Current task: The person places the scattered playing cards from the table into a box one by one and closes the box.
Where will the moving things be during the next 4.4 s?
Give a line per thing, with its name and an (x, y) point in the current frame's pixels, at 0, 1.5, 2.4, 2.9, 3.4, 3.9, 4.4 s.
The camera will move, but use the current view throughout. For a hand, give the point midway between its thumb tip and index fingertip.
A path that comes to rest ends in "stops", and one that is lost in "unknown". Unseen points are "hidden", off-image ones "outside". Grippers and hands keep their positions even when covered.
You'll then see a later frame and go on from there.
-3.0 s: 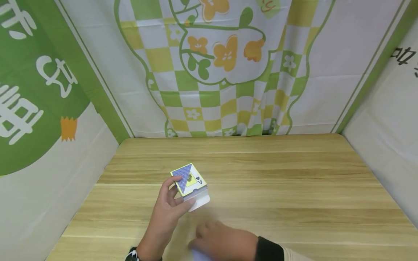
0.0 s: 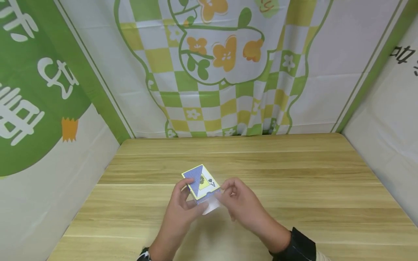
blue and white playing card box: (201, 183) (233, 217) (228, 213) (226, 214) (235, 218) (235, 218) (252, 179)
left hand: (195, 190) (211, 198) (216, 201) (213, 200) (221, 210) (225, 220) (242, 187)
right hand: (212, 191) (221, 192) (222, 186) (220, 193) (227, 199) (228, 220) (249, 186)

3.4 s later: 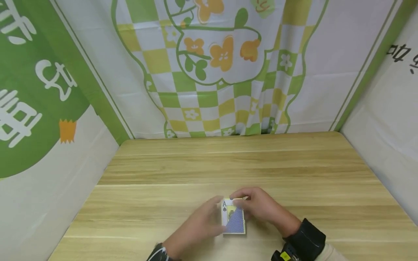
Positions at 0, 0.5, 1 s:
blue and white playing card box: (233, 217) (233, 217) (250, 178)
left hand: (220, 210) (224, 220) (241, 186)
right hand: (226, 198) (227, 220) (247, 185)

